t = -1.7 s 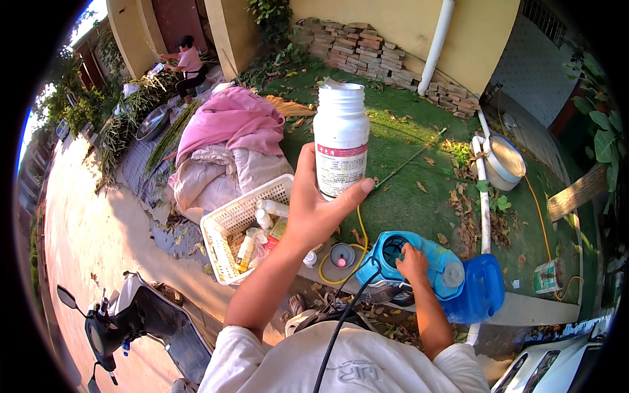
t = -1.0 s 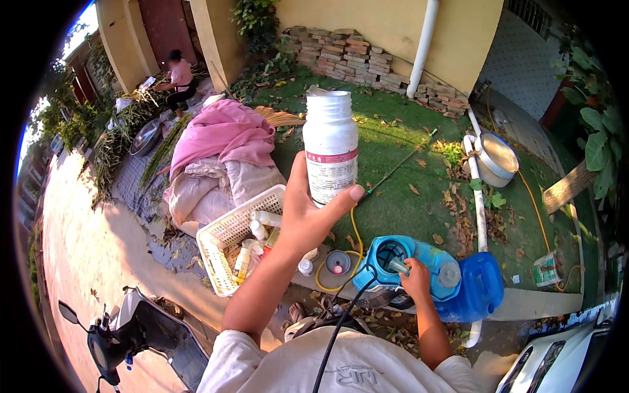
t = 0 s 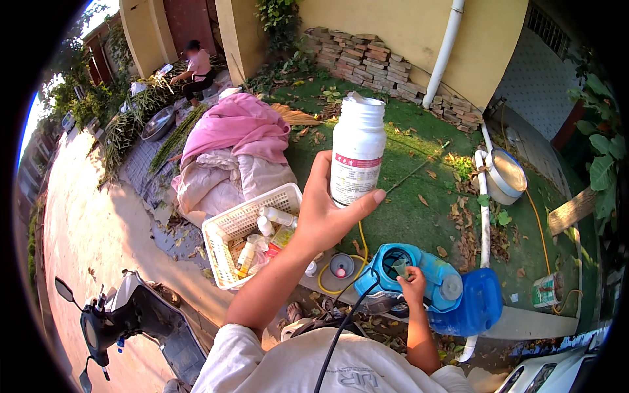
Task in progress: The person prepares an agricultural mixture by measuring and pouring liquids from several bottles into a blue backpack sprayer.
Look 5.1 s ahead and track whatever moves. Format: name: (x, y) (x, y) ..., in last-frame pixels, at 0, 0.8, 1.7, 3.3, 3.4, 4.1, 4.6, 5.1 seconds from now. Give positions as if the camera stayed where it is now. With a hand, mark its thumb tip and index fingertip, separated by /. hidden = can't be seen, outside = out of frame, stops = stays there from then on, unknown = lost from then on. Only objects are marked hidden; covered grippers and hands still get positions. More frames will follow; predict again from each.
white bottle with pink-striped label: (357, 154) (363, 160) (346, 229) (380, 259) (379, 259) (377, 258) (369, 246) (368, 238)
small clear measuring cup: (401, 268) (405, 271) (405, 265) (425, 254) (422, 259) (413, 244) (420, 239) (398, 252)
left hand: (383, 194)/(352, 159) (379, 201)/(367, 165) (349, 250)/(356, 221) (371, 280)/(386, 252) (371, 279)/(386, 252) (370, 276)/(384, 246) (366, 264)/(375, 238) (359, 251)/(371, 229)
right hand: (398, 278)/(406, 269) (398, 277)/(406, 269) (398, 273)/(408, 264) (412, 265)/(419, 239) (409, 268)/(417, 242) (401, 258)/(408, 232) (411, 251)/(421, 233) (396, 263)/(408, 253)

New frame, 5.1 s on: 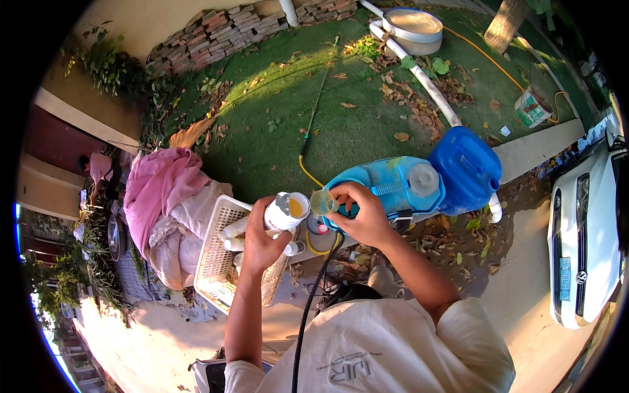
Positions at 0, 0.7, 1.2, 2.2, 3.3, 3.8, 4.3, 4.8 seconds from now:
white bottle with pink-striped label: (284, 213) (291, 205) (290, 204) (290, 204) (292, 203) (299, 205) (269, 187) (191, 175)
small clear measuring cup: (322, 203) (330, 201) (331, 201) (329, 201) (331, 200) (336, 198) (362, 195) (366, 197)
left hand: (286, 231)/(279, 203) (286, 222)/(281, 194) (283, 220)/(279, 192) (282, 220)/(278, 192) (288, 223)/(282, 195) (306, 226)/(299, 198) (285, 212)/(282, 176) (206, 204)/(214, 159)
right hand: (329, 215)/(333, 196) (334, 213)/(337, 196) (333, 213)/(337, 197) (332, 215)/(335, 196) (333, 216)/(337, 196) (338, 212)/(341, 193) (359, 209)/(361, 193) (370, 209)/(371, 195)

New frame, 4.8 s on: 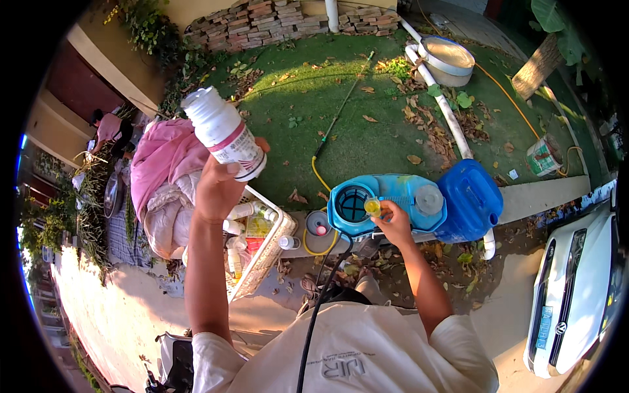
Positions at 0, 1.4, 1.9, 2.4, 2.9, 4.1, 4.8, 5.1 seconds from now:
white bottle with pink-striped label: (227, 137) (217, 169) (197, 155) (170, 148) (141, 163) (133, 228) (169, 227) (168, 224)
small clear measuring cup: (372, 206) (362, 200) (360, 204) (357, 206) (357, 207) (357, 207) hidden hidden
red bottle cap: (321, 230) (321, 230) (321, 230) (321, 230) (321, 230) (321, 230) (309, 225) (303, 222)
left hand: (236, 166)/(251, 129) (230, 208)/(235, 165) (197, 199)/(222, 151) (198, 214)/(202, 140) (154, 221)/(180, 145) (130, 245)/(137, 211) (189, 235)/(178, 217) (183, 234)/(183, 219)
right hand: (373, 218)/(377, 205) (367, 205)/(368, 193) (364, 207)/(364, 196) (361, 207)/(363, 196) (376, 196)/(379, 199) (324, 244)/(323, 237) (327, 232)/(332, 222) (326, 233)/(330, 225)

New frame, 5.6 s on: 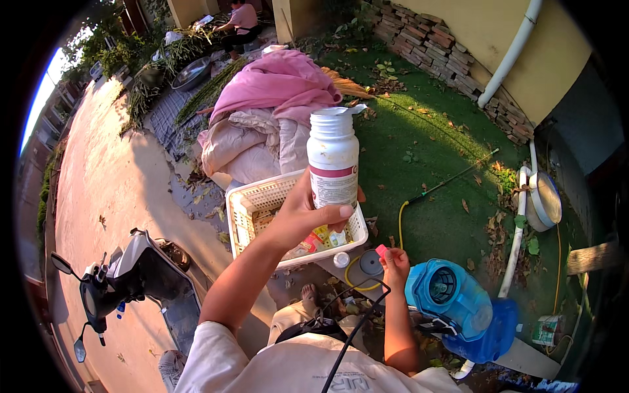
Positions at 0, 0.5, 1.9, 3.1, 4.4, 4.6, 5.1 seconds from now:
white bottle with pink-striped label: (333, 165) (493, 243) (500, 257) (493, 237) (459, 245) (446, 252) (437, 255)
red bottle cap: (381, 252) (515, 268) (540, 212) (550, 190) (545, 170) (510, 243) (488, 239)
left hand: (350, 210)/(348, 171) (487, 315)/(489, 245) (456, 304)/(512, 248) (453, 234)/(511, 232) (428, 268)/(470, 241) (434, 274)/(456, 234) (428, 281)/(439, 232)
right hand: (387, 251)/(391, 251) (534, 296)/(534, 253) (568, 322)/(610, 231) (584, 294)/(613, 224) (590, 271)/(604, 213) (541, 330)/(587, 288) (492, 310)/(523, 287)

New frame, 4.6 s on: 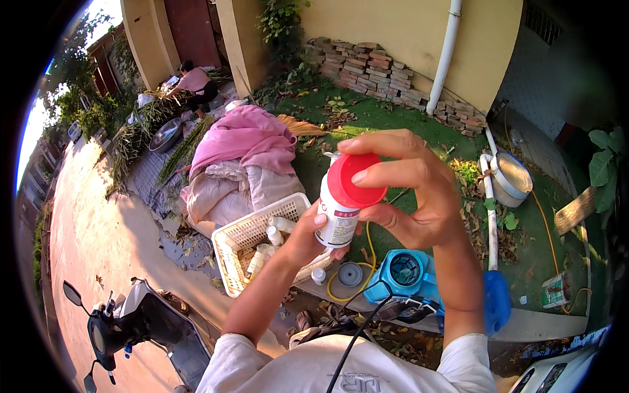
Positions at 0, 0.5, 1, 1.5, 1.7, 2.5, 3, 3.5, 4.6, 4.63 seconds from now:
white bottle with pink-striped label: (339, 208) (347, 218) (350, 221) (347, 224) (346, 227) (357, 258) (353, 266) (343, 271) (308, 253) (310, 255)
red bottle cap: (357, 180) (357, 189) (367, 183) (362, 193) (362, 198) (381, 241) (366, 253) (356, 263) (314, 258) (314, 260)
left hand: (321, 215)/(356, 201) (334, 230)/(351, 207) (332, 237)/(352, 214) (327, 237)/(351, 220) (326, 239)/(349, 220) (349, 274)/(346, 245) (343, 279)/(340, 253) (338, 281)/(337, 259) (272, 275)/(263, 263) (265, 276)/(256, 268)
right hand: (365, 206)/(371, 164) (351, 218)/(351, 192) (374, 195)/(364, 170) (369, 212)/(358, 185) (368, 221)/(359, 190) (341, 235)/(354, 216) (345, 247)/(352, 231) (337, 252)/(343, 242) (308, 257)/(315, 249) (309, 259)/(315, 251)

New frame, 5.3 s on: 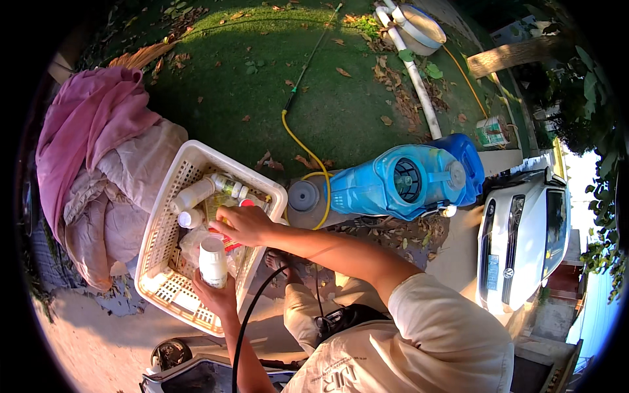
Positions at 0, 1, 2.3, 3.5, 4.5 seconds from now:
white bottle with yellow label: (213, 267) (384, 218) (373, 193) (297, 235) (297, 225)
white bottle cap: (211, 250) (432, 207) (449, 179) (448, 167) (442, 160)
left hand: (224, 275)/(198, 268) (366, 234)/(368, 200) (352, 216)/(357, 179) (309, 241)/(286, 230) (302, 227)/(284, 220)
right hand: (213, 227)/(224, 221) (415, 222)/(414, 188) (430, 193)/(437, 170) (430, 175)/(445, 157) (430, 170)/(444, 148)

